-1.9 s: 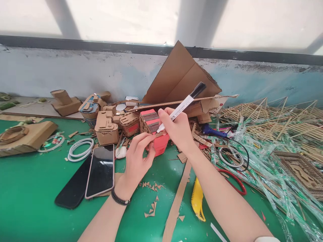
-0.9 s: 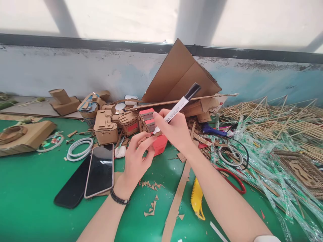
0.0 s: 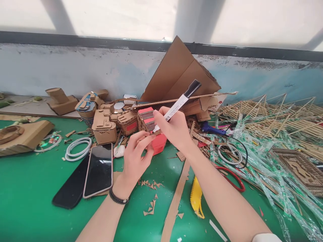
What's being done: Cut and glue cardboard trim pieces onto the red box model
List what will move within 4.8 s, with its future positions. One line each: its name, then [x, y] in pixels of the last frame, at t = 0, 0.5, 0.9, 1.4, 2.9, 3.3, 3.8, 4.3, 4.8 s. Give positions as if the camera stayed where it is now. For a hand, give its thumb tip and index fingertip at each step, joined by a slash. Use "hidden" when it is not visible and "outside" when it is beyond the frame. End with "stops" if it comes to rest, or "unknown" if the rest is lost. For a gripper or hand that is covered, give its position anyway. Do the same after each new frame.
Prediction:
white marker pen: [176, 108] [175, 107] [176, 107] [176, 106] [197, 106] [195, 126] [220, 139] [199, 152] [191, 152]
black marker cap: [193, 88] [193, 88] [194, 88] [194, 87] [228, 94] [189, 163] [169, 174] [165, 165] [165, 167]
left hand: [148, 142]/[155, 137] [148, 142]/[155, 137] [148, 142]/[155, 137] [148, 142]/[155, 137] [147, 143]/[155, 137] [162, 166]/[172, 162] [184, 184]/[180, 182] [176, 172]/[175, 165] [176, 170]/[177, 175]
right hand: [154, 112]/[162, 126] [155, 111]/[161, 125] [155, 110]/[162, 124] [156, 109]/[163, 124] [168, 99]/[170, 115] [182, 107]/[179, 94] [208, 125]/[207, 130] [186, 142]/[192, 154] [178, 144]/[185, 158]

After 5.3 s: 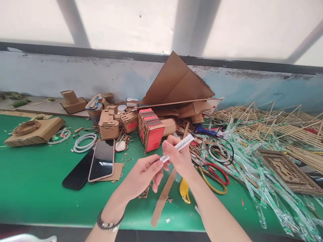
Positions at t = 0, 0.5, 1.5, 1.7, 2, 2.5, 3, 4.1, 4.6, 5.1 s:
white marker pen: [176, 149] [129, 145] [136, 151] [136, 151] [136, 151] [140, 152] [157, 151] [155, 156] [156, 155] [162, 151]
black marker cap: [139, 158] [121, 159] [136, 157] [136, 157] [136, 157] [149, 150] [165, 142] [164, 136] [165, 136] [168, 133]
red cardboard box model: [152, 129] [152, 129] [155, 128] [156, 129] [154, 129] [154, 129] [157, 129] [158, 124] stops
small white glue bottle: [176, 140] [176, 140] [179, 134] [175, 137] [162, 133] stops
left hand: [164, 160]/[165, 170] [130, 155]/[127, 147] [152, 125]/[155, 111] [150, 135]/[154, 121] [141, 128]/[150, 126] [137, 126]/[149, 129] [148, 131]/[155, 125] [155, 140]/[156, 140] [156, 139]/[157, 140] [152, 139]/[153, 140]
right hand: [159, 143]/[166, 155] [195, 122]/[190, 127] [178, 136]/[181, 134] [178, 135]/[180, 138] [143, 154]/[147, 158] [144, 161]/[142, 162] [157, 142]/[160, 142] [158, 138]/[156, 139] [159, 138]/[157, 140] [168, 132]/[161, 138]

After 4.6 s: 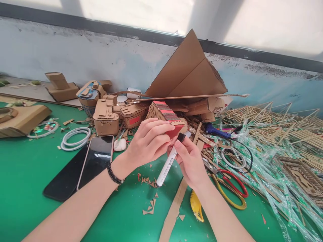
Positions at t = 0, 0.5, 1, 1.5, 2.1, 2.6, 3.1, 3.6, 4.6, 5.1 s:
white marker pen: [169, 163] [179, 159] [181, 152] [191, 146] [195, 143] [193, 143] [195, 143] [194, 143] [172, 159] [153, 168]
black marker cap: [181, 138] [187, 135] [183, 135] [191, 136] [193, 135] [190, 135] [193, 134] [191, 135] [164, 155] [136, 172]
small white glue bottle: [188, 135] [185, 137] [183, 139] [181, 141] [184, 140] [183, 141] [183, 140] [184, 140] [193, 138] [193, 138]
left hand: [170, 142]/[171, 144] [165, 142]/[166, 143] [171, 143]/[175, 144] [174, 152]/[178, 148] [176, 148]/[185, 150] [175, 147]/[180, 150] [172, 146]/[177, 147] [174, 148]/[177, 150] [152, 126]/[149, 131] [158, 131]/[153, 134]
right hand: [174, 141]/[170, 142] [188, 135]/[175, 141] [195, 142]/[173, 143] [171, 147]/[180, 140] [173, 147]/[185, 141] [173, 149]/[183, 142] [175, 146]/[183, 139] [173, 148]/[182, 140] [164, 157]/[160, 155] [171, 151]/[167, 154]

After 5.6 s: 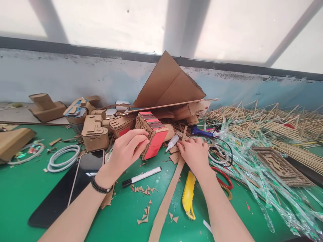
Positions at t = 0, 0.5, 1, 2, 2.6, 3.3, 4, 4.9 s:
red cardboard box model: [152, 134] [151, 135] [146, 136] [143, 135] [143, 134] [136, 137] [145, 146] [133, 132]
zigzag cardboard trim strip: [186, 138] [191, 136] [179, 127] [170, 126] [170, 126] [169, 129] [176, 128] [187, 123]
left hand: [146, 141]/[149, 140] [151, 142]/[157, 135] [143, 138]/[142, 127] [140, 137]/[146, 129] [128, 130]/[135, 124] [119, 114]/[121, 112] [137, 129]/[131, 121] [120, 123]/[126, 121]
right hand: [179, 143]/[181, 145] [187, 133]/[186, 129] [185, 139]/[184, 130] [174, 135]/[172, 134] [176, 134]/[173, 133] [173, 140]/[170, 136] [179, 141]/[178, 136] [176, 137]/[178, 131]

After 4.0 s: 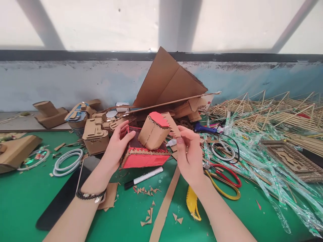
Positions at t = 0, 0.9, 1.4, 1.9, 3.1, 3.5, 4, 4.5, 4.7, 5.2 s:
red cardboard box model: [145, 147] [132, 133] [139, 136] [159, 128] [151, 152] [147, 150] [159, 145] [160, 144] [160, 141] [152, 139]
zigzag cardboard trim strip: [174, 126] [185, 120] [184, 124] [194, 120] [169, 131] [164, 134] [175, 125] [173, 127] [174, 121] [170, 126]
left hand: [135, 130]/[130, 122] [117, 125]/[124, 123] unknown
right hand: [179, 140]/[177, 135] [175, 136]/[177, 130] [171, 140]/[182, 123] [173, 141]/[195, 123] [176, 139]/[171, 130] [170, 140]/[165, 132] [176, 134]/[174, 128] [176, 135]/[174, 132] [182, 133]/[179, 131] [175, 138]/[173, 137]

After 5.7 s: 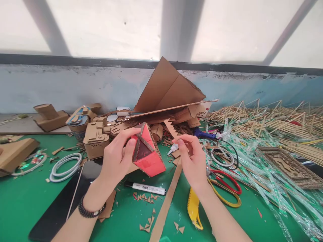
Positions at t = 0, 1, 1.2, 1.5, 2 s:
red cardboard box model: [146, 151] [156, 150] stops
zigzag cardboard trim strip: [173, 130] [187, 147] [188, 147] [191, 148] [199, 146]
left hand: [133, 141]/[141, 132] [158, 161]/[153, 148] [157, 160]/[158, 153] [153, 157]/[159, 154] [155, 156]/[159, 156]
right hand: [180, 141]/[177, 139] [184, 152]/[173, 147] [184, 152]/[175, 147] [182, 153]/[174, 147] [205, 171]/[196, 166]

